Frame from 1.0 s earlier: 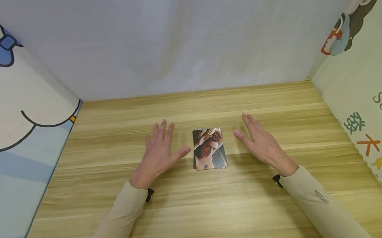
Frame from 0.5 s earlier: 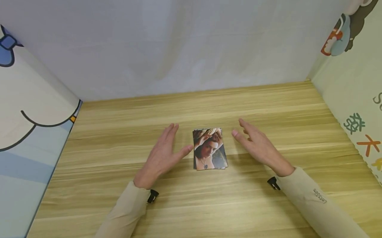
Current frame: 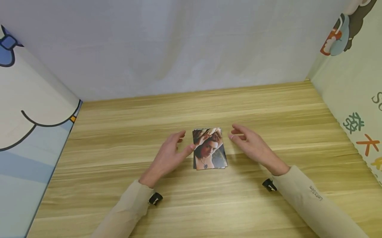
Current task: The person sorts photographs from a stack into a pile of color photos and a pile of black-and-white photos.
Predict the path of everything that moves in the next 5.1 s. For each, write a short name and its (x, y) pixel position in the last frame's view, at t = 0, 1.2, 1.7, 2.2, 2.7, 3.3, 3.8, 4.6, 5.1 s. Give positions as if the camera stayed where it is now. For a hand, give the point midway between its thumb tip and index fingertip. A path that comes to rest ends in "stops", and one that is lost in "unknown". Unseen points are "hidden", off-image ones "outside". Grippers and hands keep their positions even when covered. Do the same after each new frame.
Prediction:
color photo of a woman's face with raised arms: (209, 149) (209, 149) (208, 149) (203, 141) (199, 134) (200, 129) (200, 127) (190, 124) (180, 125)
left hand: (187, 137) (191, 142) (192, 143) (190, 140) (187, 127) (185, 124) (183, 127) (174, 127) (165, 128)
right hand: (227, 129) (221, 138) (218, 140) (212, 134) (210, 127) (209, 124) (210, 124) (203, 125) (193, 126)

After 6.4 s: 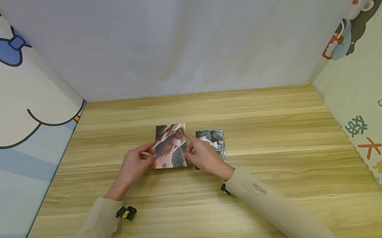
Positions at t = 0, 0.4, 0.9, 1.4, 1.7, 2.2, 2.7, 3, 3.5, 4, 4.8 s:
color photo of a woman's face with raised arms: (171, 145) (169, 148) (169, 151) stops
left hand: (155, 148) (154, 150) (154, 152) (155, 153) (155, 153) (159, 145) (177, 142) (186, 143) (197, 145) (200, 145) (200, 147)
right hand: (182, 142) (180, 143) (180, 148) (180, 149) (180, 149) (185, 144) (195, 138) (202, 139) (214, 139) (218, 141) (219, 145)

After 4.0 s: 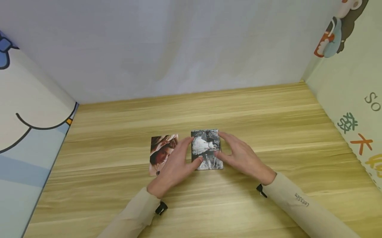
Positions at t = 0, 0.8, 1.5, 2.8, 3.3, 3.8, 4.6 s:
black-and-white photo of a figure in a white dress: (206, 149) (206, 149) (206, 149) (207, 143) (205, 136) (206, 127) (218, 128)
left hand: (195, 145) (195, 147) (195, 147) (191, 145) (189, 139) (187, 130) (200, 132)
right hand: (213, 141) (214, 144) (214, 144) (217, 140) (217, 135) (219, 127) (229, 129)

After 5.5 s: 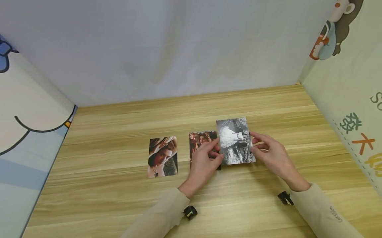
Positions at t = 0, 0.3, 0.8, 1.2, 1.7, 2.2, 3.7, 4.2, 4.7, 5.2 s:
black-and-white photo of a figure in a white dress: (235, 141) (238, 143) (240, 144) (242, 145) stops
left hand: (217, 145) (220, 146) (222, 148) (224, 150) (224, 151) (224, 157) (213, 143) (196, 141) (191, 142) (192, 148)
right hand: (245, 139) (247, 141) (248, 141) (249, 141) (248, 142) (249, 144) (252, 134) (249, 132) (239, 134) (229, 141)

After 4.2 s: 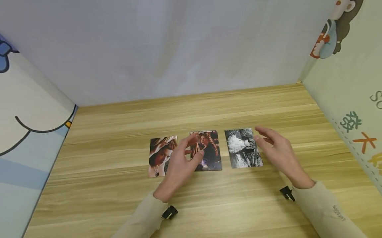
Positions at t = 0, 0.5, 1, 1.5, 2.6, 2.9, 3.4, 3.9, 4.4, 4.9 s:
left hand: (196, 140) (192, 142) (192, 147) (192, 148) (193, 151) (193, 152) (194, 153) (193, 152) (190, 148) (187, 146)
right hand: (250, 131) (240, 133) (229, 140) (222, 143) (214, 145) (212, 146) (213, 147) (213, 146) (215, 146) (216, 143)

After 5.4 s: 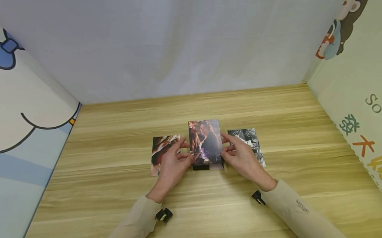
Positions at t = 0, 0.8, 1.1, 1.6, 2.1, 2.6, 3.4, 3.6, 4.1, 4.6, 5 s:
color photo of a woman in dark clothes: (205, 142) (199, 141) (196, 141) (191, 142) (183, 143) (176, 145) (167, 147) (165, 148) (164, 149) (163, 150) (163, 152)
left hand: (187, 145) (180, 145) (178, 145) (174, 146) (167, 146) (160, 149) (153, 149) (151, 149) stops
right hand: (218, 142) (211, 141) (208, 141) (204, 142) (196, 142) (189, 143) (180, 144) (178, 144) (177, 145) stops

